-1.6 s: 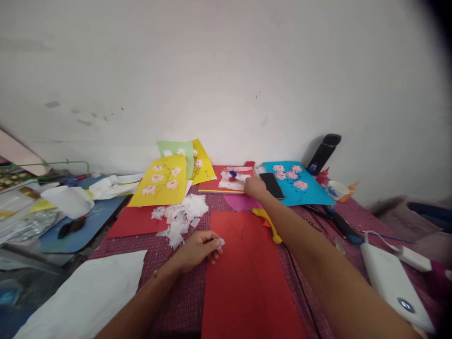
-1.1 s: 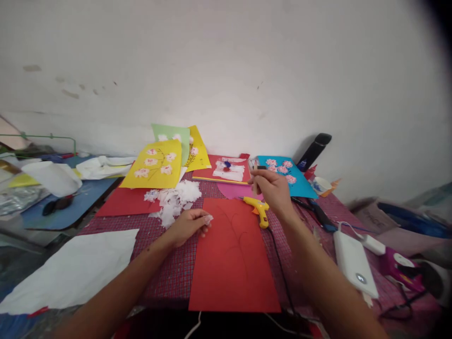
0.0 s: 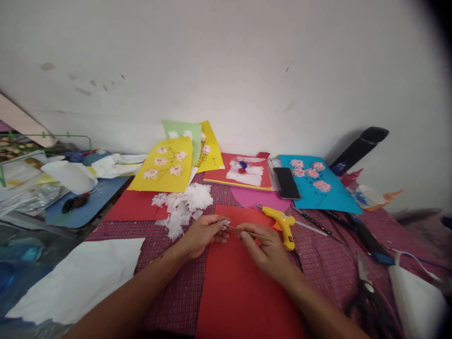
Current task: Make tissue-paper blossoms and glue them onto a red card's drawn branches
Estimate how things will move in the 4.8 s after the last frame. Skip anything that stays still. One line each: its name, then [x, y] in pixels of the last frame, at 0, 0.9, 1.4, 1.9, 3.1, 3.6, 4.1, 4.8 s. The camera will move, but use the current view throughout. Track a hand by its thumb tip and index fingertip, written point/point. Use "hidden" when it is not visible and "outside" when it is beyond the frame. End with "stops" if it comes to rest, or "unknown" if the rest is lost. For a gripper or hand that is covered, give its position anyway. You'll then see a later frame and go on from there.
wooden craft stick: [249, 234] [249, 234] [252, 231] [253, 229] [253, 231] [255, 226] [255, 227] [258, 221]
right hand: [244, 236]/[236, 231] [244, 237]/[235, 231] [247, 233]/[240, 229] [249, 230]/[242, 227] [250, 231]/[244, 229] [250, 227]/[245, 225] [249, 229]/[244, 231] [253, 222]/[250, 220]

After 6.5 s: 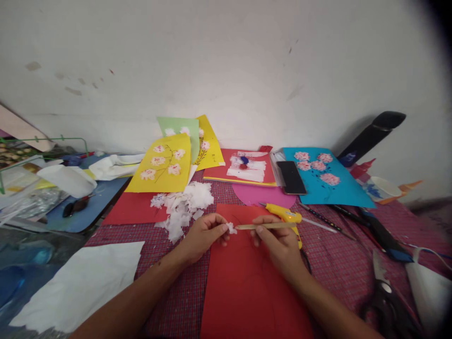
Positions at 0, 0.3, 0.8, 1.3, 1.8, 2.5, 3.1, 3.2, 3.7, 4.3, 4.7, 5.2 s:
right hand: [258, 227]/[255, 224] [258, 227]/[254, 225] [257, 233]/[252, 227] [261, 230]/[257, 228] [257, 230]/[252, 229] [259, 229]/[254, 228] [261, 231]/[256, 228] [263, 230]/[258, 228] [260, 230]/[254, 229] [258, 230]/[253, 229] [256, 229]/[251, 231] [253, 231]/[248, 236]

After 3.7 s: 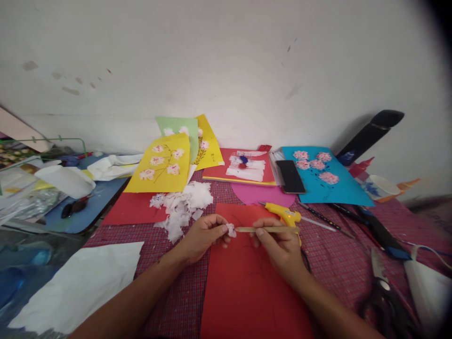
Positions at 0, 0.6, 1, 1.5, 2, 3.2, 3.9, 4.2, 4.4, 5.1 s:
wooden craft stick: [266, 229] [265, 229] [264, 228] [261, 229] [263, 221] [262, 220] stops
right hand: [259, 229]/[254, 229] [257, 229]/[252, 228] [255, 228]/[250, 230] [253, 231]/[247, 235] [257, 222]/[253, 220] [257, 220]/[253, 220] [255, 218]/[251, 226] stops

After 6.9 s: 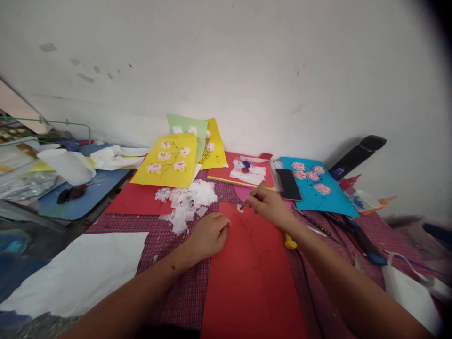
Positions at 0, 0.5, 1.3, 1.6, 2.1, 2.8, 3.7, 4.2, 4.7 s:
wooden craft stick: [253, 194] [244, 198] [244, 201] [243, 201] [253, 197] [273, 233] [234, 274] [203, 276] [203, 276]
small tissue-paper blossom: [240, 208] [234, 211] [233, 213] [234, 213] [235, 213] [234, 214] [220, 209] [223, 214] [225, 217]
yellow hot glue gun: [290, 241] [290, 241] [290, 241] [290, 241] [290, 241] [290, 241] [290, 241] [290, 241] [286, 221]
left hand: [223, 229]/[229, 231] [222, 227]/[227, 230] [223, 226]/[230, 223] [227, 224]/[235, 215] [230, 223]/[234, 217] [232, 223]/[230, 217] [218, 211]/[215, 217] [222, 216]/[219, 221] [220, 220]/[221, 224]
right hand: [249, 198]/[247, 205] [240, 203]/[238, 209] [241, 205]/[239, 211] [240, 204]/[239, 210] [247, 201]/[247, 208] [263, 231]/[257, 228] [239, 279]/[230, 268] [260, 250]/[254, 241] [288, 229]/[290, 236]

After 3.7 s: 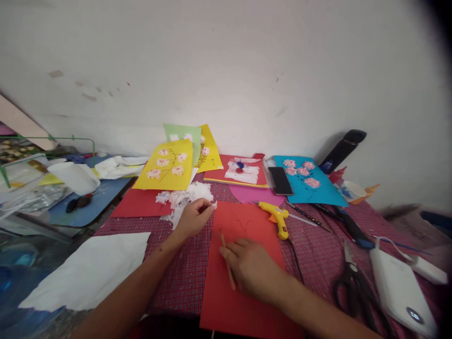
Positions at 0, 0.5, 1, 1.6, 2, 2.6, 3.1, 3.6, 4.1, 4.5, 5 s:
wooden craft stick: [227, 261] [200, 264] stops
small tissue-paper blossom: [214, 205] [217, 210] [219, 213] [228, 230] [227, 230] [227, 229] [224, 224] [224, 213] stops
yellow hot glue gun: [277, 215] [277, 215] [277, 213] [290, 207] [301, 207] [293, 204] [274, 197] [267, 210] [258, 213] [244, 208] [243, 211]
red card with drawn branches: [244, 259] [244, 259] [244, 259] [248, 260] [246, 260] [247, 261] [248, 251] stops
left hand: [213, 207]/[211, 213] [216, 211]/[214, 217] [215, 216]/[216, 220] [226, 230]/[225, 234] [227, 231]/[224, 235] [226, 230]/[224, 234] [223, 225]/[222, 228] [221, 216]/[221, 218] stops
right hand: [233, 267]/[225, 258] [252, 240]/[247, 233] [279, 221]/[282, 227] [280, 216]/[284, 218] [291, 215]/[298, 223] [280, 210]/[283, 213] [265, 204]/[267, 205] [267, 216]/[266, 216] [258, 228]/[258, 227] [245, 219]/[247, 222] [243, 220]/[243, 222]

